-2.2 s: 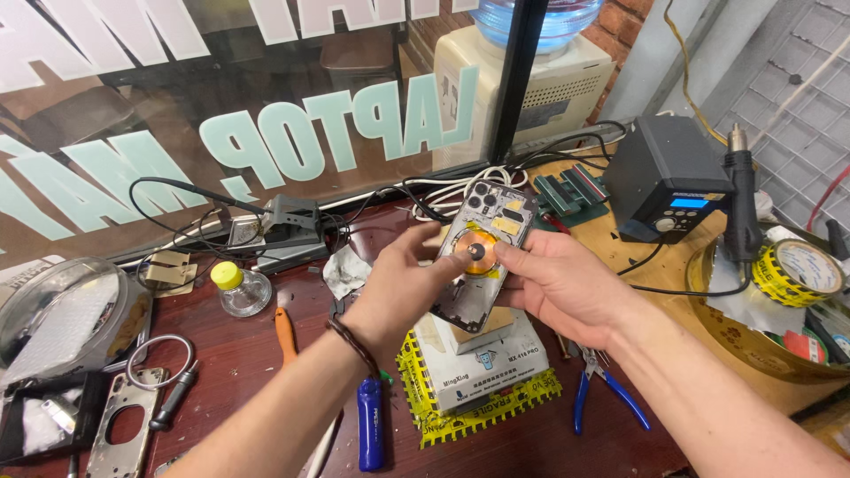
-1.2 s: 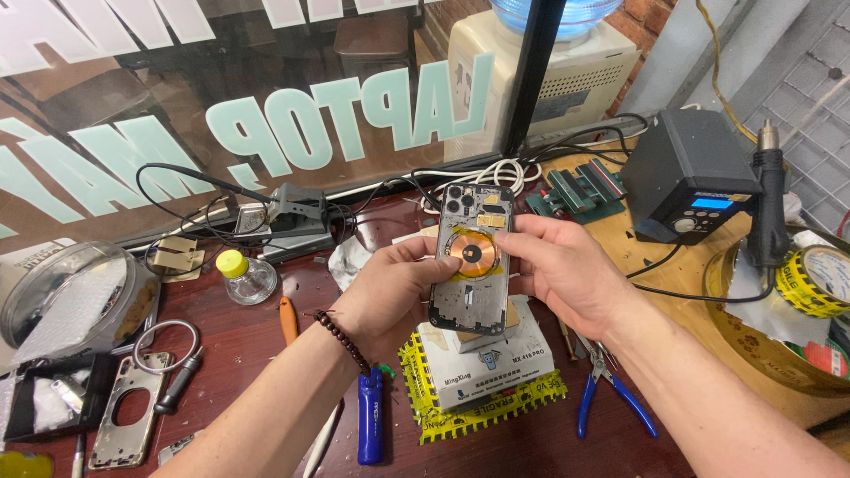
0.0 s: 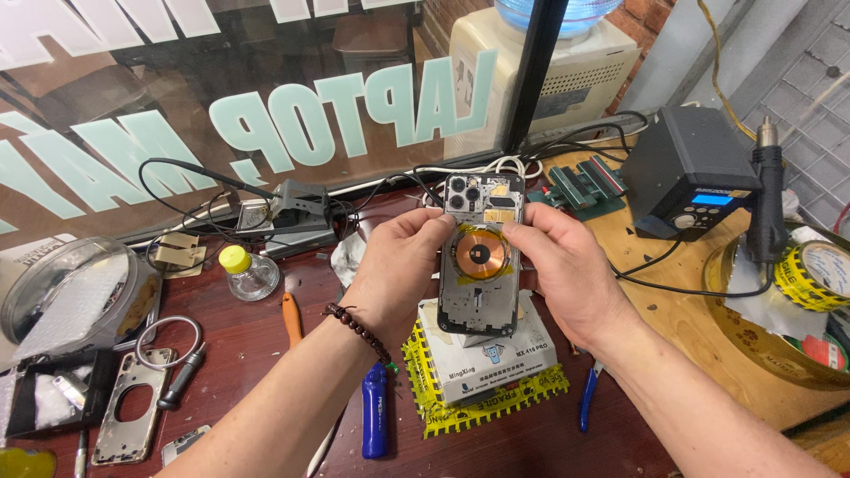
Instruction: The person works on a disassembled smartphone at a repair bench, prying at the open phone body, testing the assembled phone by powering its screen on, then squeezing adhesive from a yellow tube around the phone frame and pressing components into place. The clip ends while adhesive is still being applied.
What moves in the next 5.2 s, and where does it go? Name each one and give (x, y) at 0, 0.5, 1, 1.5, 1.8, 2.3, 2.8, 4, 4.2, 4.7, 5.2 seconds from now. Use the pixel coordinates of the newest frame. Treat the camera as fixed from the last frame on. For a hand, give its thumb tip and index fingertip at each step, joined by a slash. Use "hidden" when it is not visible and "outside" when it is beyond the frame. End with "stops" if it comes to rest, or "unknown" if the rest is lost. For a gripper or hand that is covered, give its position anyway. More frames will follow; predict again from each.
open phone body with copper charging coil: (481, 255) (486, 258) (487, 261) (487, 267) (489, 273) (510, 278) (496, 275) (488, 261) (489, 258) (502, 257) (517, 309)
left hand: (449, 219)/(464, 225) (456, 220)/(470, 228) (457, 226)/(469, 230) (458, 231)/(470, 235) (462, 236)/(474, 240) (488, 261)/(507, 248) (486, 260)/(505, 238) (494, 257)/(509, 228) (495, 257)/(509, 223) (494, 256)/(506, 216) (478, 290)/(495, 281)
right hand: (512, 226)/(489, 224) (516, 228)/(495, 225) (516, 231)/(494, 228) (517, 237)/(492, 233) (518, 240)/(496, 242) (505, 234)/(533, 193) (491, 251)/(487, 224) (502, 239)/(511, 220) (501, 239)/(507, 220) (506, 234)/(510, 215) (490, 286)/(479, 272)

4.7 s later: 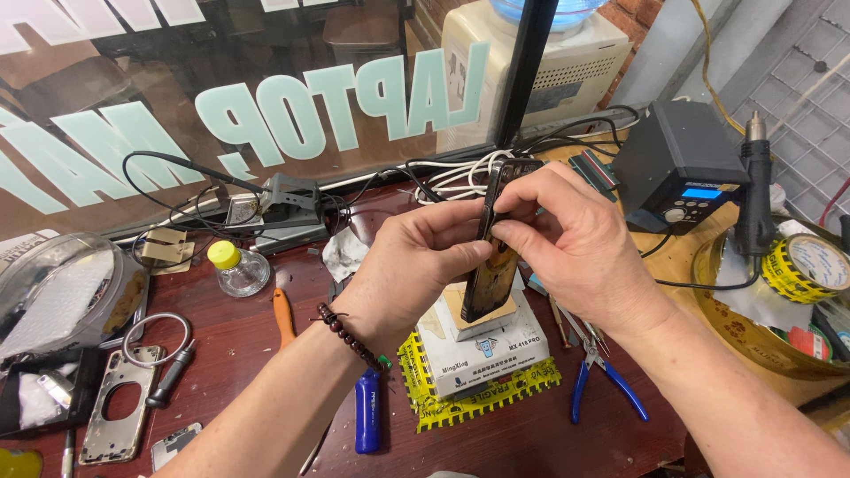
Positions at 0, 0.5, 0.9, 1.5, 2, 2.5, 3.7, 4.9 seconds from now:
open phone body with copper charging coil: (494, 250) (509, 302) (467, 274) (487, 294) (545, 275) (531, 270) (496, 268) (495, 264)
left hand: (486, 249)/(498, 209) (471, 284)/(487, 275) (434, 247)/(450, 245) (456, 256)/(468, 263) (515, 247)/(522, 250) (496, 238)/(506, 243) (460, 238)/(471, 245) (460, 237)/(472, 240)
right hand: (499, 226)/(503, 207) (482, 280)/(471, 266) (473, 250)/(471, 193) (474, 256)/(490, 213) (531, 240)/(526, 209) (521, 233)/(508, 201) (486, 230)/(475, 209) (507, 229)/(485, 215)

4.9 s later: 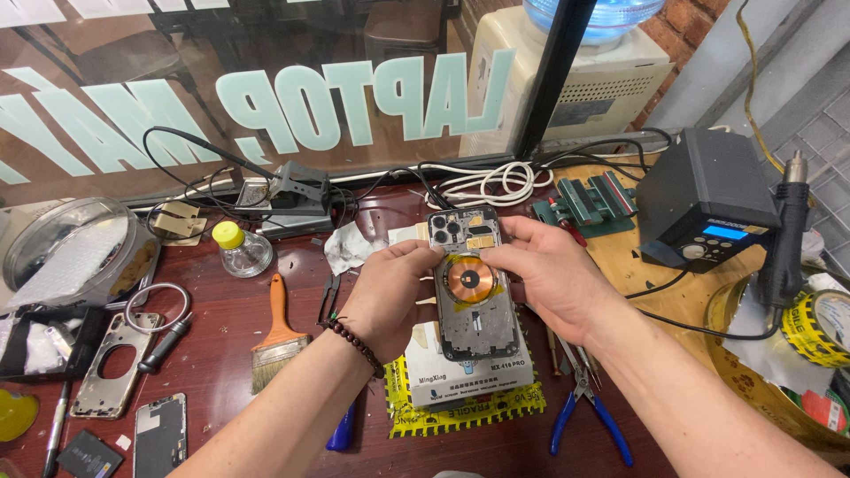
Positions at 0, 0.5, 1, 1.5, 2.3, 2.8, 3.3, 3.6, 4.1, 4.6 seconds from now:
open phone body with copper charging coil: (471, 283) (465, 272) (445, 279) (448, 282) (470, 298) (442, 270) (452, 277) (450, 276) (434, 264) (455, 271)
translucent plastic sheet: (445, 246) (445, 246) (445, 246) (445, 246) (445, 246) (445, 246) (445, 246) (474, 279) (474, 301) (468, 283)
left hand: (439, 250)/(452, 255) (450, 260)/(462, 244) (427, 244)/(441, 252) (428, 247)/(443, 258) (446, 262)/(452, 275) (415, 249)/(421, 254) (428, 254)/(424, 256) (424, 254)/(423, 256) (407, 246)/(409, 251) (428, 250)/(429, 251)
right hand: (486, 249)/(468, 231) (491, 245)/(481, 230) (480, 252)/(471, 229) (482, 255)/(470, 230) (495, 230)/(490, 240) (473, 287)/(465, 278) (489, 291)/(487, 289) (506, 276)/(514, 260) (516, 276)/(531, 260) (501, 300)/(503, 304)

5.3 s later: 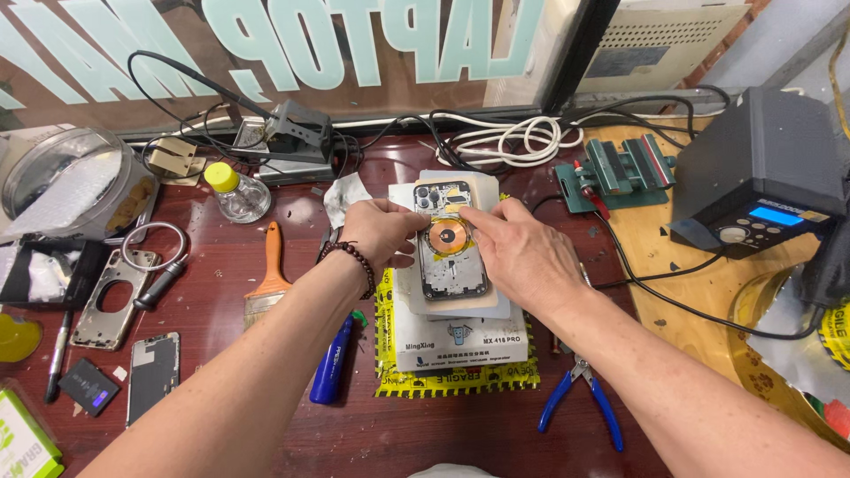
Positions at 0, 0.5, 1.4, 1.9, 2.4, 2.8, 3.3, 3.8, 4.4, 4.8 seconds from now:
left hand: (427, 221)/(414, 224) (448, 207)/(413, 212) (449, 202)/(413, 205) (425, 227)/(413, 217) (421, 224)/(415, 223) (418, 213)/(414, 216) (419, 214)/(413, 215) (435, 243)/(413, 230) (439, 285)/(414, 246) (431, 291)/(415, 247)
right hand: (478, 234)/(463, 210) (476, 225)/(461, 205) (458, 204)/(474, 201) (458, 198)/(471, 203) (456, 195)/(475, 202) (470, 211)/(476, 205) (469, 217)/(473, 208) (462, 253)/(477, 205) (467, 261)/(473, 209) (470, 278)/(472, 211)

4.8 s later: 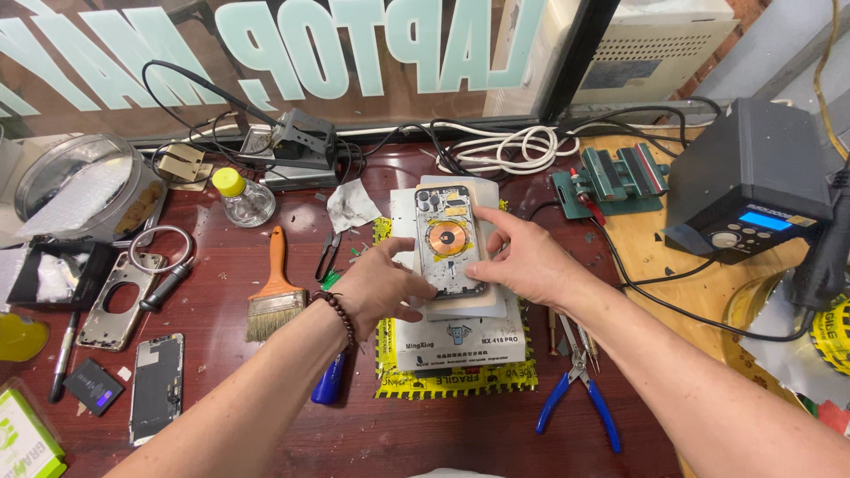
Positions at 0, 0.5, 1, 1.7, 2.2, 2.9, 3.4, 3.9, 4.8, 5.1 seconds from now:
left hand: (432, 288)/(416, 247) (436, 291)/(415, 257) (438, 288)/(416, 259) (357, 310)/(362, 296) (157, 335)/(173, 331) outside outside outside outside outside
right hand: (469, 276)/(470, 213) (469, 277)/(474, 219) (476, 289)/(474, 221) (377, 285)/(377, 284) (149, 352)/(149, 340) outside outside outside outside outside

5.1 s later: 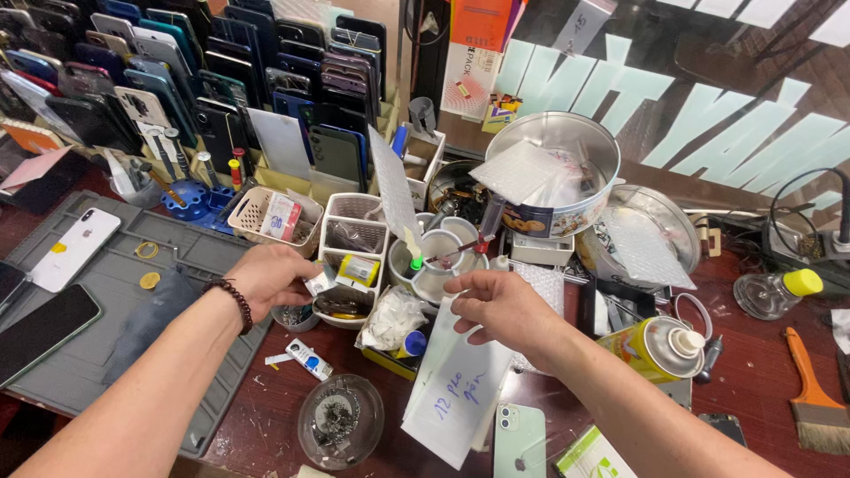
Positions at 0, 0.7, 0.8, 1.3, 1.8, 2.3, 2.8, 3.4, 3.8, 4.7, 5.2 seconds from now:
yellow T-7000 glue tube with black label: (351, 271) (416, 262) (411, 262) (338, 264) (346, 261) (350, 267) (343, 265) hidden hidden hidden hidden
yellow T7000 glue tube with magenta label and blue cap: (410, 347) (410, 347) (410, 347) (408, 342) (420, 333) (447, 306) (463, 291) (445, 293) (494, 215) outside outside
left hand: (320, 265)/(312, 266) (371, 240)/(362, 201) (372, 239)/(379, 233) (319, 244)/(307, 235) (323, 261)/(310, 251) (330, 288)/(322, 275) (318, 275)/(315, 264) (420, 258)/(407, 250) (502, 249)/(506, 248) outside outside
right hand: (456, 306)/(446, 293) (414, 252)/(399, 259) (416, 224)/(394, 242) (412, 333)/(416, 331) (427, 315)/(432, 307) (472, 263)/(468, 256) (508, 250)/(506, 244) (498, 239)/(491, 233) (514, 256)/(497, 249) outside outside

